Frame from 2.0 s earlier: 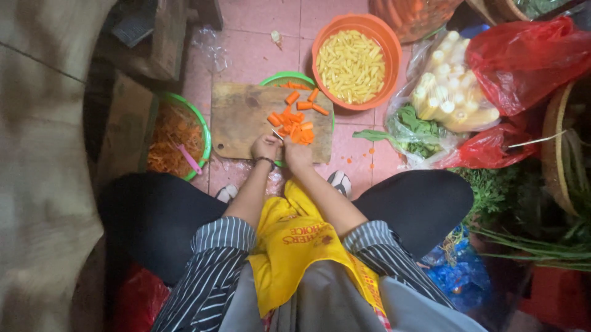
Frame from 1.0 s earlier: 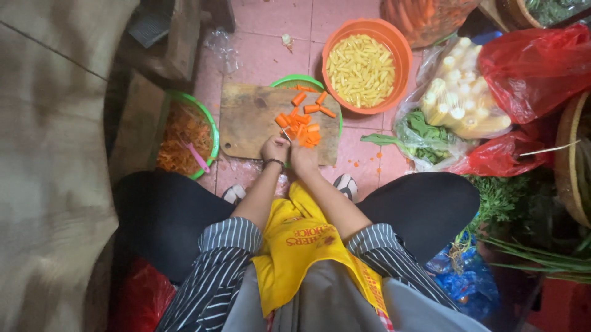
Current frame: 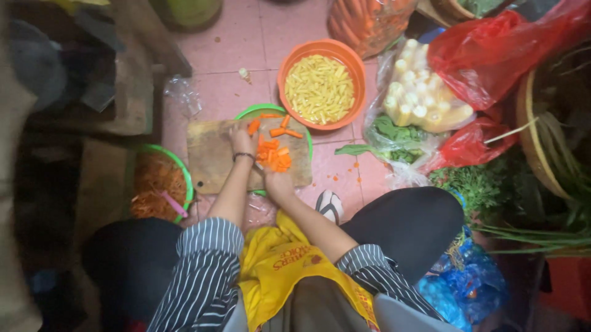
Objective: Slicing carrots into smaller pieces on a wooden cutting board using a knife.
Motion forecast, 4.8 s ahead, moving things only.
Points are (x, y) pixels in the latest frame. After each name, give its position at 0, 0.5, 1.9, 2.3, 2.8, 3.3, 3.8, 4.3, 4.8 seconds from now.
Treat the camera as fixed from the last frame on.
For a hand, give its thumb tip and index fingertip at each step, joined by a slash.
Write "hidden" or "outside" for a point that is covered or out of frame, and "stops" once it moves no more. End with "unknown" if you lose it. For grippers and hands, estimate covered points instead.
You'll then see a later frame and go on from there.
wide-bladed knife: (260, 167) (261, 158) (257, 160) (254, 163) (250, 162) (298, 136) (278, 137) (246, 154) (244, 154)
carrot chunk: (253, 126) (254, 165) (257, 167) (253, 171) (251, 167) hidden hidden hidden hidden
slim carrot chunk: (294, 134) (294, 134) (294, 134) (294, 134) (294, 134) (294, 134) (263, 149) (234, 164) (235, 162)
left hand: (255, 131)/(251, 123) (262, 167)/(256, 162) (262, 165)/(256, 166) (259, 167)/(255, 167) (257, 166)/(253, 165) (274, 142)/(275, 138) (252, 127)/(251, 118) (236, 163)/(233, 157) (239, 161)/(240, 155)
right hand: (269, 176)/(270, 175) (272, 166)/(274, 164) (270, 169)/(268, 159) (266, 172)/(267, 168) (260, 172)/(262, 167) (299, 147)/(306, 149) (281, 150)/(286, 151) (255, 165)/(256, 161) (254, 163)/(257, 161)

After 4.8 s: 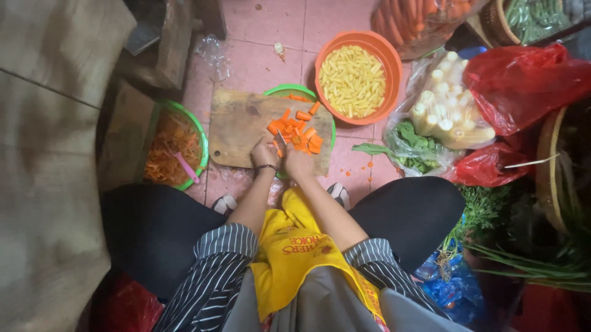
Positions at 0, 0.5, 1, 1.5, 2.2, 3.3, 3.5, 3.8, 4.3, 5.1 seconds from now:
carrot chunk: (314, 108) (314, 108) (314, 108) (314, 108) hidden (273, 150) (273, 154) (271, 157) (268, 155) (273, 151)
left hand: (271, 146)/(273, 140) (275, 149)/(275, 145) (273, 150)/(272, 147) (271, 147)/(270, 146) (315, 105)/(316, 97) (268, 150)/(269, 146) (270, 154)/(269, 150) (270, 157)/(269, 153) (269, 155)/(267, 151) (271, 154)/(270, 147)
right hand: (289, 153)/(291, 151) (287, 152)/(291, 150) (287, 157)/(289, 153) (283, 153)/(288, 151) (279, 168)/(281, 169) (285, 153)/(287, 152) (284, 157)/(287, 155) (279, 161)/(284, 156) (282, 163)/(283, 157) (285, 161)/(288, 160)

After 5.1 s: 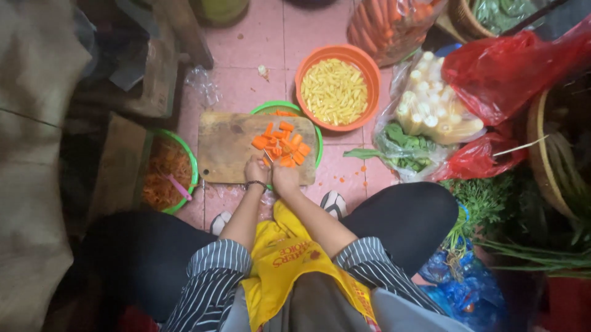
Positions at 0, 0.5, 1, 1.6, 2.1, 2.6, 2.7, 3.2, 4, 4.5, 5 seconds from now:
wide-bladed knife: (269, 157) (268, 161) (318, 134) (266, 161) (276, 152) (271, 154) (270, 155) (271, 155) (273, 152) (272, 154) (321, 133)
thick carrot chunk: (286, 126) (286, 126) (294, 128) (256, 136) (269, 154) (269, 159) (269, 160) (269, 159) (273, 158) (271, 159) hidden
left hand: (263, 165)/(262, 159) (266, 166)/(263, 160) (290, 131)/(291, 122) (257, 141)/(255, 131) (268, 155)/(266, 154) (271, 158)/(267, 158) (271, 159)/(267, 158) (275, 158)/(271, 158) (274, 158)/(270, 158) (274, 158)/(271, 158) (242, 170)/(224, 198)
right hand: (276, 169)/(279, 169) (276, 168)/(278, 162) (320, 142)/(326, 145) (272, 176)/(275, 174) (285, 161)/(287, 150) (283, 164)/(283, 159) (282, 165)/(281, 158) (281, 164)/(282, 162) (278, 162)/(285, 160) (280, 166)/(284, 165) (320, 139)/(323, 139)

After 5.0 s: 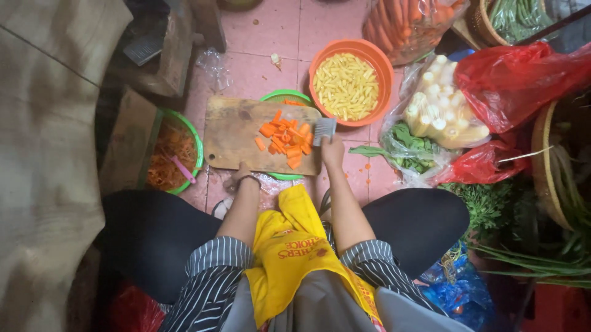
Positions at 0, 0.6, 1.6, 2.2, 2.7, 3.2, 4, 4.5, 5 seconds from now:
wooden cutting board: (262, 136) (278, 148) (275, 138) (274, 139) (268, 136) (271, 142) (271, 135) stops
wide-bladed knife: (324, 130) (337, 151) (281, 184) (277, 153) (306, 137) (306, 129) (307, 153) (303, 163) (304, 161)
left hand: (240, 161)/(220, 189) (251, 161)/(226, 148) (248, 141)/(238, 129) (247, 144)/(236, 131) (241, 140)/(237, 145) (254, 141)/(251, 131) (270, 153)/(267, 143) (273, 153)/(266, 148) (292, 173)/(290, 159)
right hand: (323, 136)/(325, 136) (338, 150)/(332, 150) (294, 187)/(293, 183) (292, 151)/(291, 148) (304, 147)/(309, 145) (306, 139)/(312, 134) (313, 162)/(320, 157) (307, 174)/(311, 167) (305, 168)/(311, 164)

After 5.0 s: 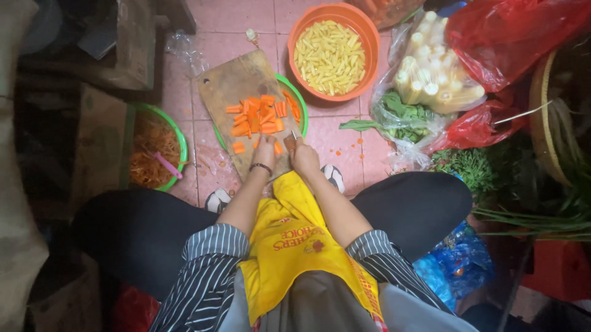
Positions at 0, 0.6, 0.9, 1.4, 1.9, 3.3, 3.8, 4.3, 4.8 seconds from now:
wooden cutting board: (250, 116) (250, 116) (250, 116) (250, 116) (250, 116) (250, 116) (257, 117) (261, 121) (256, 124)
left hand: (280, 154)/(276, 139) (274, 148)/(274, 147) (278, 153)/(273, 144) (285, 154)/(245, 130) (286, 150)/(243, 132) (284, 153)/(236, 144) (283, 153)/(237, 143) (250, 150)/(233, 152) (244, 148)/(231, 153)

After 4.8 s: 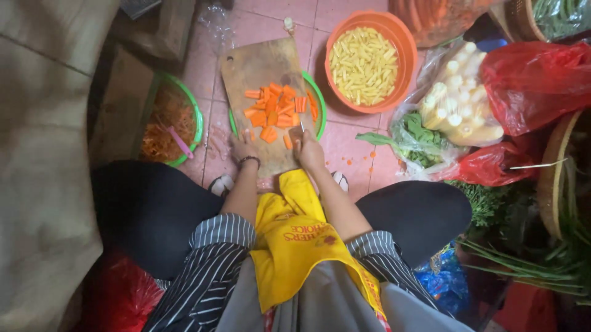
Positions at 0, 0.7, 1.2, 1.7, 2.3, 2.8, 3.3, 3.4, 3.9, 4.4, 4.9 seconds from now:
wide-bladed knife: (297, 133) (288, 135) (285, 136) (292, 136) (291, 132) (286, 139) (286, 133) (284, 135) (284, 130) stops
left hand: (249, 128)/(234, 130) (282, 139)/(279, 138) (280, 140)/(281, 140) (265, 133)/(266, 129) (276, 143)/(278, 131) (280, 139)/(282, 135) (275, 138)/(278, 133) (277, 135)/(279, 129) (275, 138)/(276, 135) (273, 131)/(276, 130) (269, 135)/(270, 127)
right hand: (297, 139)/(304, 135) (289, 142)/(292, 138) (288, 130)/(292, 121) (292, 139)/(296, 132) (292, 139)/(298, 134) (287, 141)/(291, 137) (289, 140)/(293, 131) stops

